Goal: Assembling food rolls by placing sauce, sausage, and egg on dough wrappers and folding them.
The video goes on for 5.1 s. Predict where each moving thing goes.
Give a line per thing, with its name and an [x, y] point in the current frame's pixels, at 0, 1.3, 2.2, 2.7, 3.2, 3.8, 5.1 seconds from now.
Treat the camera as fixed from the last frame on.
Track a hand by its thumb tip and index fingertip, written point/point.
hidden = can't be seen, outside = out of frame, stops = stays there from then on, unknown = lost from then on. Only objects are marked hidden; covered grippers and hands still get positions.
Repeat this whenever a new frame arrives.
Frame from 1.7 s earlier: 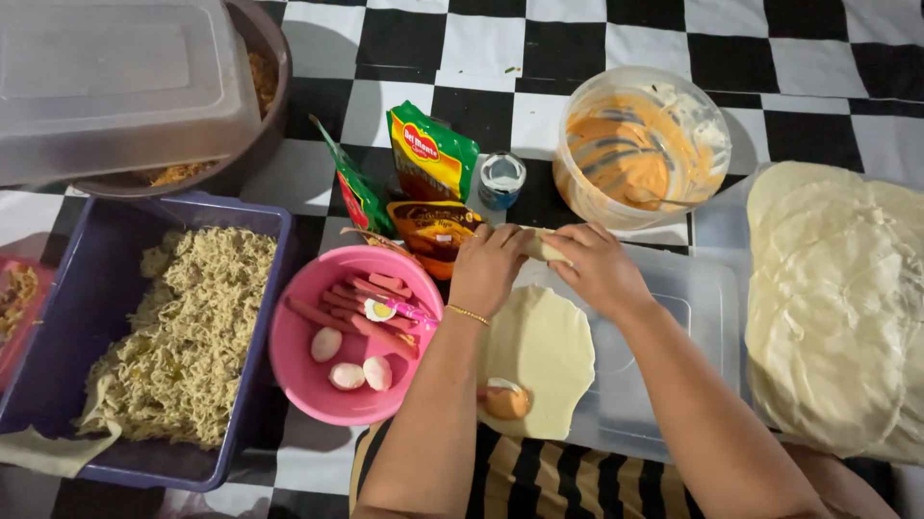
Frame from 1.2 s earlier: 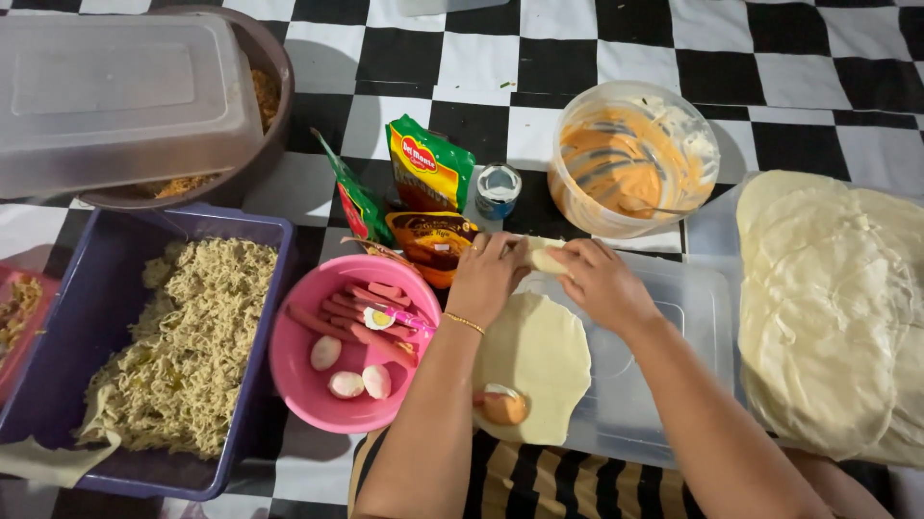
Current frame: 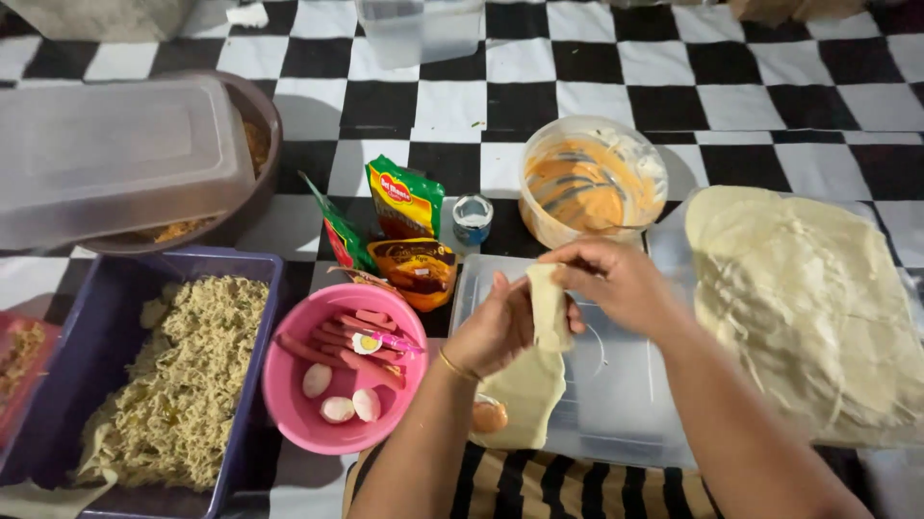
filled dough roll: [549, 306] outside hidden hidden hidden hidden hidden
dough wrapper with egg and sauce filling: [520, 399] [520, 399] [520, 399] [487, 378] [477, 370] [481, 369] [473, 366]
left hand: [488, 263]/[569, 271] [551, 424]/[564, 406] [491, 382]/[489, 369] [431, 402]/[428, 395] [444, 414]/[436, 400] [438, 389]/[436, 385] [450, 401]/[457, 390]
right hand: [562, 279]/[554, 261] outside unknown

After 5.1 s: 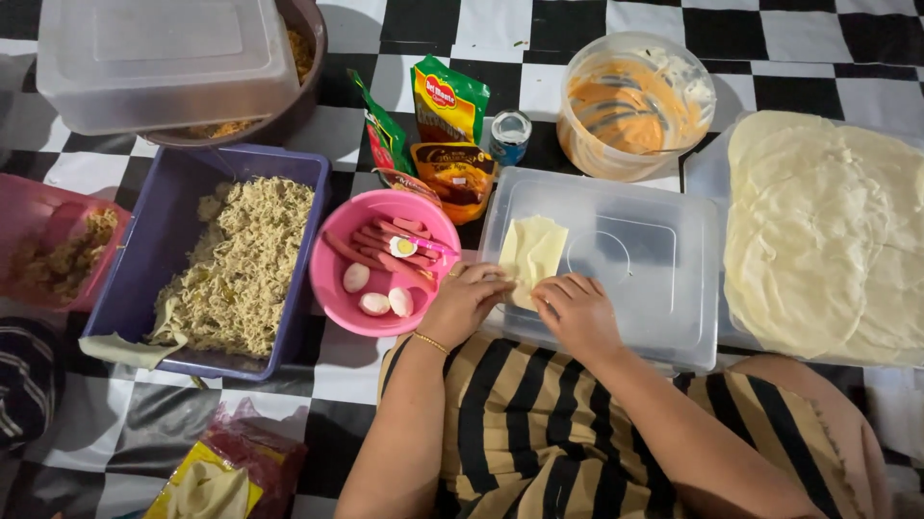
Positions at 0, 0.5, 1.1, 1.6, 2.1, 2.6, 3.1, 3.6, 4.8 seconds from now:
dough wrapper with egg and sauce filling: [531, 259] [533, 265] [535, 260] [535, 259] [536, 257] [548, 248] [553, 246] [558, 234] [702, 352]
left hand: [504, 297]/[511, 287] [508, 310]/[509, 282] [509, 301]/[509, 282] [515, 288]/[512, 266] [514, 285]/[509, 263] [525, 276]/[523, 251] [529, 243]/[534, 236] [531, 231]/[530, 220] [565, 291]/[619, 305]
right hand: [539, 294]/[537, 294] [555, 252]/[569, 256] [522, 311]/[530, 284] [532, 303]/[535, 283] [538, 296]/[542, 282] [548, 286]/[549, 271] [574, 255]/[560, 245] [577, 249]/[574, 235] [688, 387]/[692, 329]

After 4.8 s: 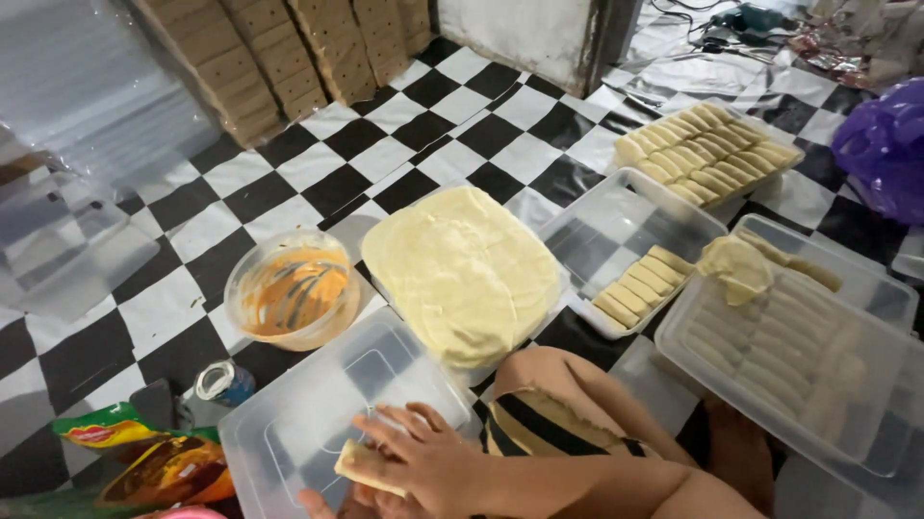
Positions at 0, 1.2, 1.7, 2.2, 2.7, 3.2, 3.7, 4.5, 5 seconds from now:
dough wrapper with egg and sauce filling: [370, 467] [633, 243] [671, 252] [684, 258] [676, 275] stops
thin round dough wrapper: hidden hidden hidden hidden hidden [476, 316] [468, 329] [486, 363] [429, 440]
right hand: [384, 502]/[350, 458] [626, 258]/[623, 247] [673, 266]/[673, 249] [687, 252]/[694, 246] [436, 317]/[433, 283] [449, 316]/[444, 302] [453, 305]/[452, 297] [520, 361]/[505, 354] [444, 386]/[440, 384]

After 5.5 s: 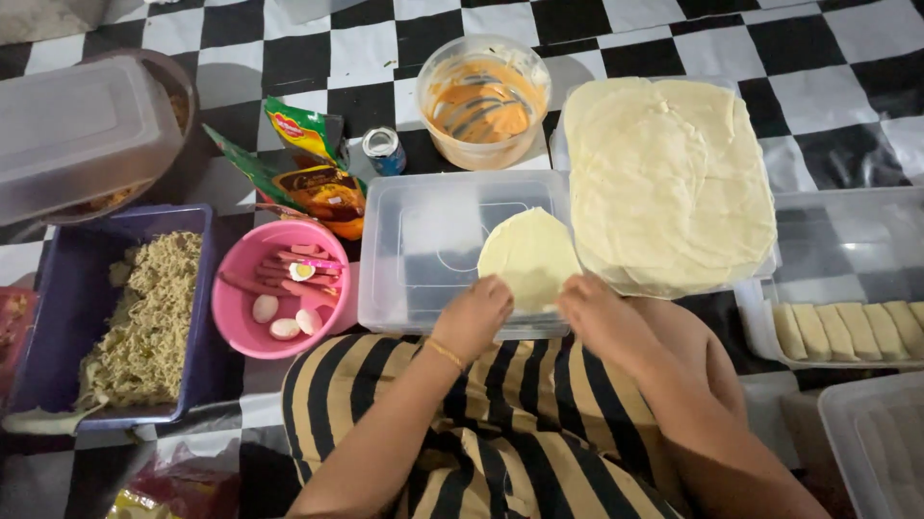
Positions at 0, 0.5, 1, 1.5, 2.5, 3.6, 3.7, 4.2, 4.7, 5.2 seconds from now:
thin round dough wrapper: [530, 262] [535, 268] [537, 303] stops
thin round dough wrapper: hidden hidden hidden hidden [644, 241] [583, 277] [545, 245] [532, 219] stops
left hand: [509, 304]/[502, 296] [508, 274]/[503, 253] [488, 239]/[481, 235] [520, 215]/[519, 206] [642, 222]/[635, 208] [548, 235]/[548, 242] [526, 205]/[527, 215] [517, 276]/[513, 264] [585, 210]/[579, 183] [620, 188]/[623, 157]
right hand: [565, 312]/[560, 301] [577, 210]/[573, 205] [510, 194]/[501, 197] [616, 187]/[646, 157] [659, 225]/[655, 206] [629, 238]/[625, 246] [601, 212]/[602, 217] [566, 266]/[562, 251] [656, 162]/[697, 142] [647, 172]/[670, 149]

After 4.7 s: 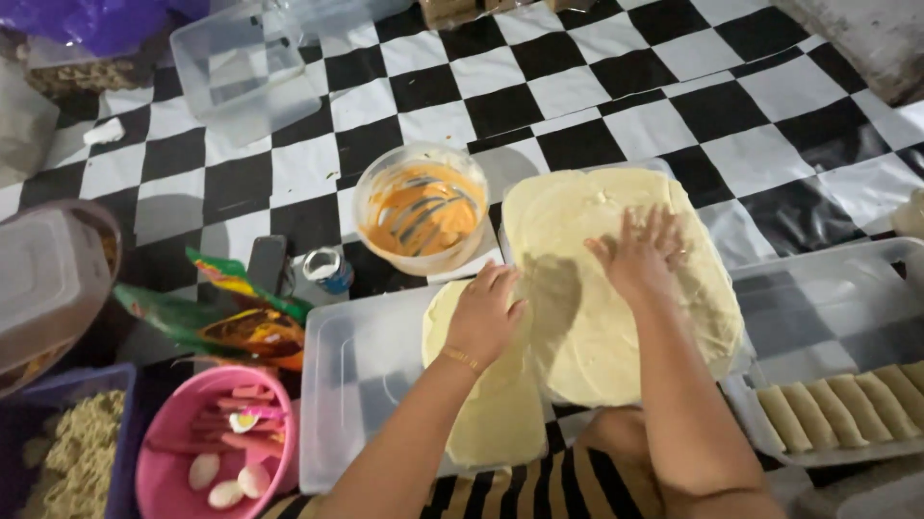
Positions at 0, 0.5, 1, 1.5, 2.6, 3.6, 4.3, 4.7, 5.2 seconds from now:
thin round dough wrapper: hidden [585, 275] [578, 279] [590, 281] [462, 482] [360, 442] stops
thin round dough wrapper: hidden hidden hidden hidden hidden hidden [642, 290] [651, 295] [656, 303]
left hand: [525, 306]/[515, 276] [563, 268]/[562, 235] [560, 246]/[558, 246] [568, 267]/[567, 261] [419, 428]/[419, 419] [319, 497]/[320, 484] [306, 473]/[307, 454] [340, 407]/[342, 392] [592, 262]/[597, 236]
right hand: [592, 243]/[630, 216] [587, 249]/[606, 222] [585, 250]/[590, 241] [614, 269]/[608, 252] [505, 409]/[493, 403] [457, 394]/[458, 372] [599, 253]/[610, 232] [623, 244]/[626, 240] [616, 267]/[620, 253]

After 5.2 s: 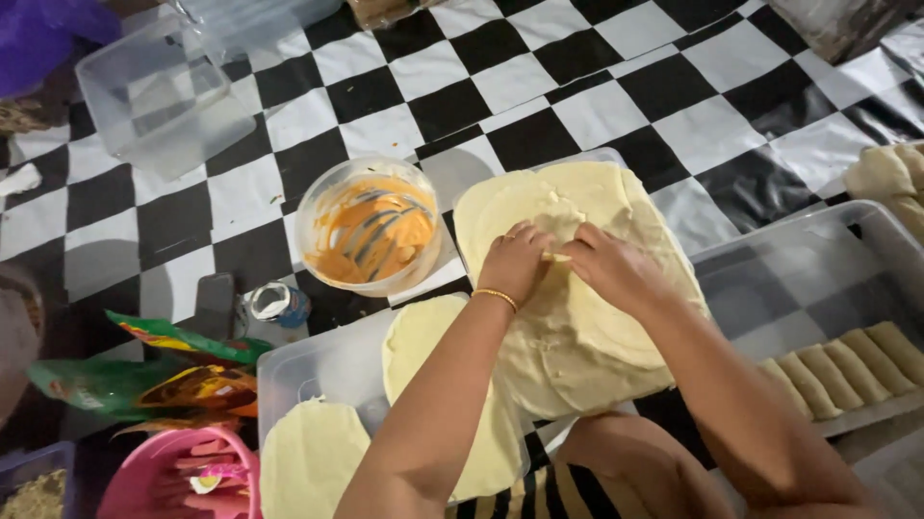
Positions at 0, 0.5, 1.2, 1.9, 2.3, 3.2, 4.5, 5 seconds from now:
thin round dough wrapper: [614, 303] [565, 370] [332, 510] [303, 400] [303, 429] stops
thin round dough wrapper: hidden hidden hidden hidden hidden [595, 264] [557, 366] outside
left hand: [546, 266]/[549, 239] [535, 358]/[535, 351] [319, 415]/[324, 408] [334, 450]/[327, 438] [278, 500]/[271, 480] [275, 486]/[268, 472] [349, 473]/[339, 446] [448, 486]/[443, 466]
right hand: [571, 270]/[573, 254] [607, 354]/[595, 341] [401, 392]/[403, 389] [381, 442]/[367, 424] [509, 265]/[520, 232] [557, 229]/[553, 216] [545, 355]/[550, 350] [483, 491]/[515, 501]

